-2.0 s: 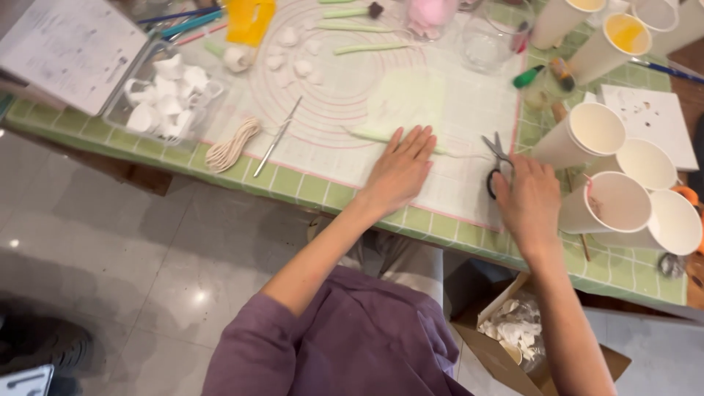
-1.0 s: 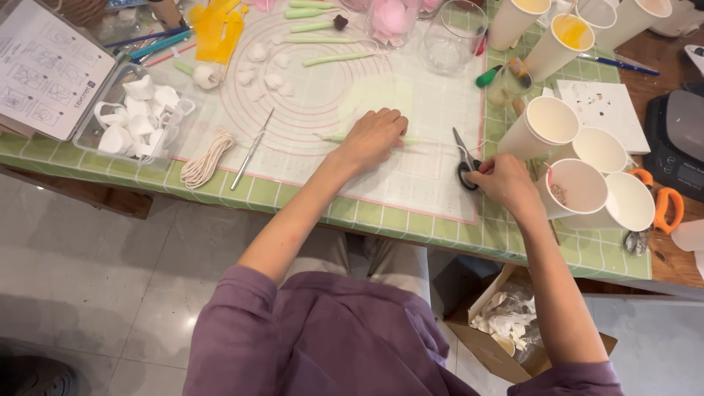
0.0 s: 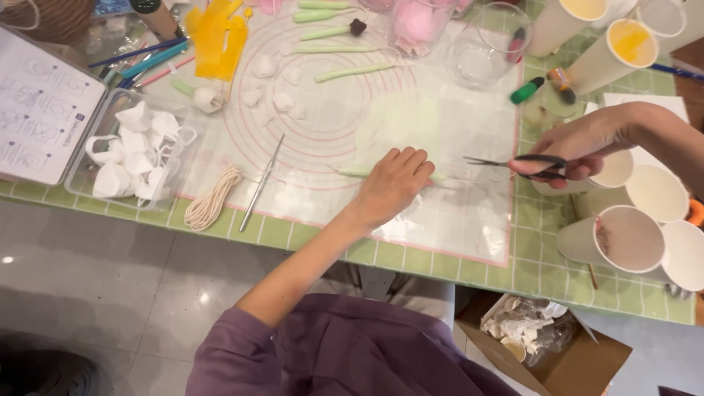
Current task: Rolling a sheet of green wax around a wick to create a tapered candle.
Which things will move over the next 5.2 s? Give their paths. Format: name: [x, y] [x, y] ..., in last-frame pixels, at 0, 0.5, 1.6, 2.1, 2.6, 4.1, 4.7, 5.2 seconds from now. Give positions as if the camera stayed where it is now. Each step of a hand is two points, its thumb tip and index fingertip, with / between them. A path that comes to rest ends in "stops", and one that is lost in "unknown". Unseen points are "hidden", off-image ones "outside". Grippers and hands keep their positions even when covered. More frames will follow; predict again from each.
black-handled scissors: [517, 166] [482, 161] [475, 162] [471, 163] [470, 166] [439, 159] [426, 156] [418, 153]
right hand: [509, 173]/[563, 183] [480, 164]/[530, 164] [477, 165]/[511, 165] [471, 166]/[508, 170] [469, 162]/[499, 180] [438, 160]/[473, 167] [424, 158]/[461, 160] [417, 155]/[448, 156]

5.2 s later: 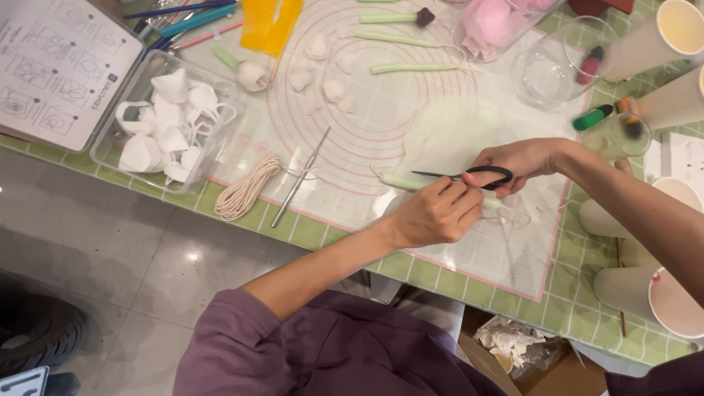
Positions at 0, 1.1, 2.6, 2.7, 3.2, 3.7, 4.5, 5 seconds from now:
black-handled scissors: [465, 177] [438, 173] [525, 142] stops
rolled green wax candle with wick: [440, 191] [440, 192] [443, 263] [444, 265] [451, 242] [450, 218] [445, 244] [447, 211]
left hand: [467, 207]/[465, 204] [468, 208]/[472, 198] [428, 262]/[425, 251] [429, 261]/[424, 251] [469, 214]/[480, 173] [472, 157]/[480, 115] [460, 206]/[464, 160] [473, 164]/[478, 114]
right hand: [464, 179]/[496, 185] [438, 173]/[475, 182] [487, 284]/[490, 267] [489, 280]/[494, 257] [481, 208]/[518, 175] [489, 156]/[526, 121] [458, 211]/[489, 178] [469, 163]/[506, 128]

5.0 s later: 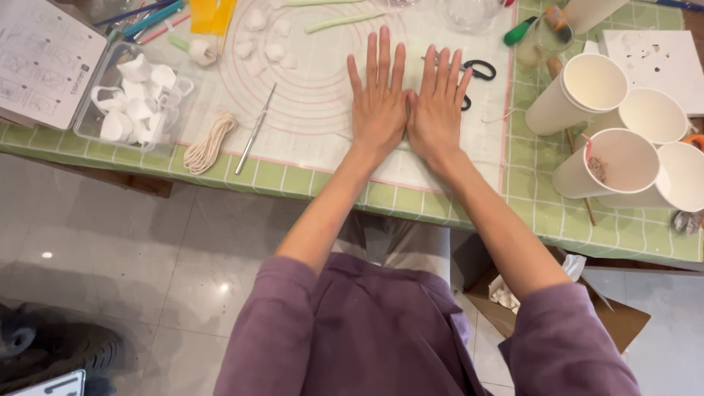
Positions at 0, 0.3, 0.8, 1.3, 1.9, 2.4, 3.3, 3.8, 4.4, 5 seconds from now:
rolled green wax candle with wick: [400, 144] [404, 151] [403, 148] [414, 158] [410, 144] [407, 153] [406, 152] [405, 152] [405, 168] [405, 158]
left hand: [412, 94]/[398, 43] [413, 107]/[400, 58] [421, 101]/[405, 53] [432, 116]/[417, 65] [436, 109]/[420, 57] [401, 75]/[372, 45] [466, 126]/[462, 77] [471, 126]/[472, 77] [475, 150]/[480, 102] [478, 136]/[483, 87]
right hand: [410, 97]/[430, 55] [412, 112]/[437, 76] [427, 115]/[440, 92] [461, 172]/[470, 150] [481, 165]/[480, 154] [474, 171]/[476, 160] [505, 163]/[512, 138] [505, 163]/[515, 135] [508, 160]/[521, 131] [507, 160]/[522, 130]

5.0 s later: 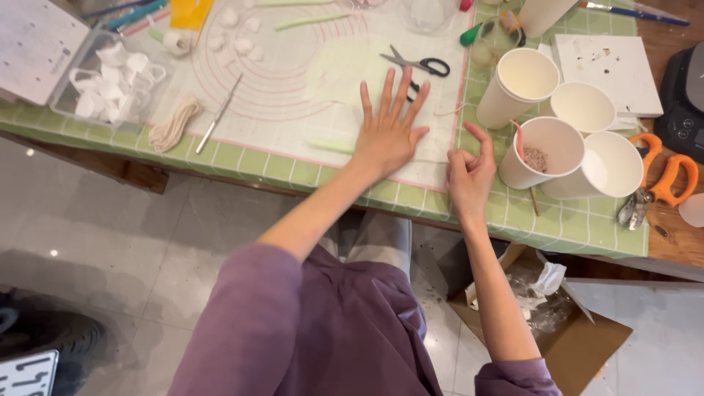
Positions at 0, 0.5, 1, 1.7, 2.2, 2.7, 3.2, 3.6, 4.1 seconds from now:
rolled green wax candle with wick: [360, 151] [364, 162] [364, 158] [369, 167] [368, 170] [371, 143] [375, 151] [380, 140] [378, 142]
left hand: [427, 130]/[426, 84] [433, 149]/[431, 100] [438, 145]/[438, 97] [397, 144]/[383, 92] [395, 143]/[377, 92] [403, 93]/[387, 40] [396, 103]/[386, 58] [392, 80]/[387, 34] [393, 87]/[379, 44]
right hand: [453, 152]/[466, 124] [450, 154]/[463, 127] [448, 158]/[461, 132] [451, 154]/[462, 129] [452, 155]/[457, 133] [443, 147]/[443, 130] [394, 114]/[408, 79] [392, 87]/[402, 83] [395, 92]/[402, 94]

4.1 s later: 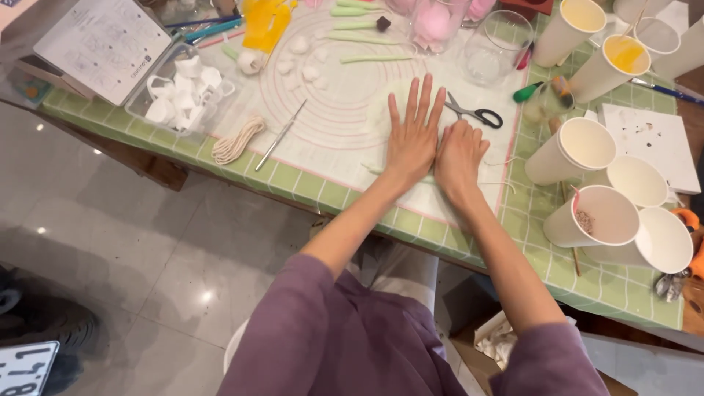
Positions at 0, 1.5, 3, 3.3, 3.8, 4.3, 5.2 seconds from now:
left hand: [445, 129]/[439, 88] [438, 136]/[441, 95] [438, 113]/[434, 72] [440, 140]/[430, 99] [444, 124]/[435, 82] [443, 137]/[429, 95] [445, 126]/[432, 83]
right hand: [444, 133]/[449, 136] [443, 139]/[450, 116] [439, 116]/[463, 88] [436, 155]/[457, 125] [438, 140]/[464, 108] [440, 155]/[461, 122] [440, 139]/[460, 110]

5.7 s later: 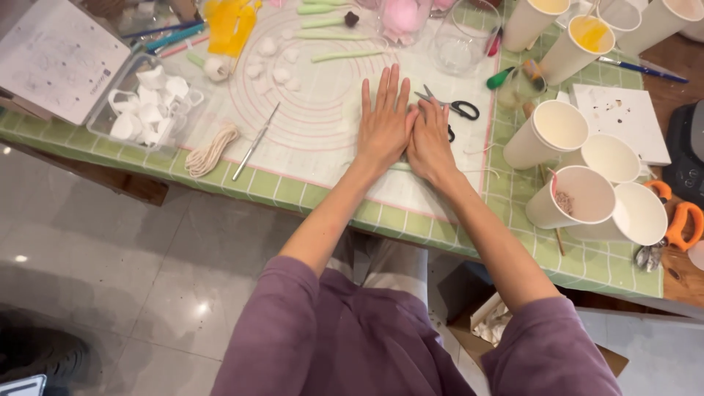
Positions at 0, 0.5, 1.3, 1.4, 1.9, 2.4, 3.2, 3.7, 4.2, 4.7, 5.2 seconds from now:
left hand: [415, 114]/[406, 80] [409, 101]/[394, 75] [461, 138]/[458, 94] [466, 160]/[464, 113] [470, 168]/[475, 122] [469, 148]/[472, 105] [474, 147]/[475, 103] [477, 164]/[481, 119] [477, 153]/[483, 111] [479, 173]/[486, 127] [483, 152]/[482, 104]
right hand: [414, 132]/[416, 106] [452, 113]/[452, 91] [522, 146]/[500, 148] [525, 154]/[502, 163] [541, 184]/[517, 195] [533, 185]/[511, 197] [526, 181]/[504, 196] [522, 177]/[501, 193] stops

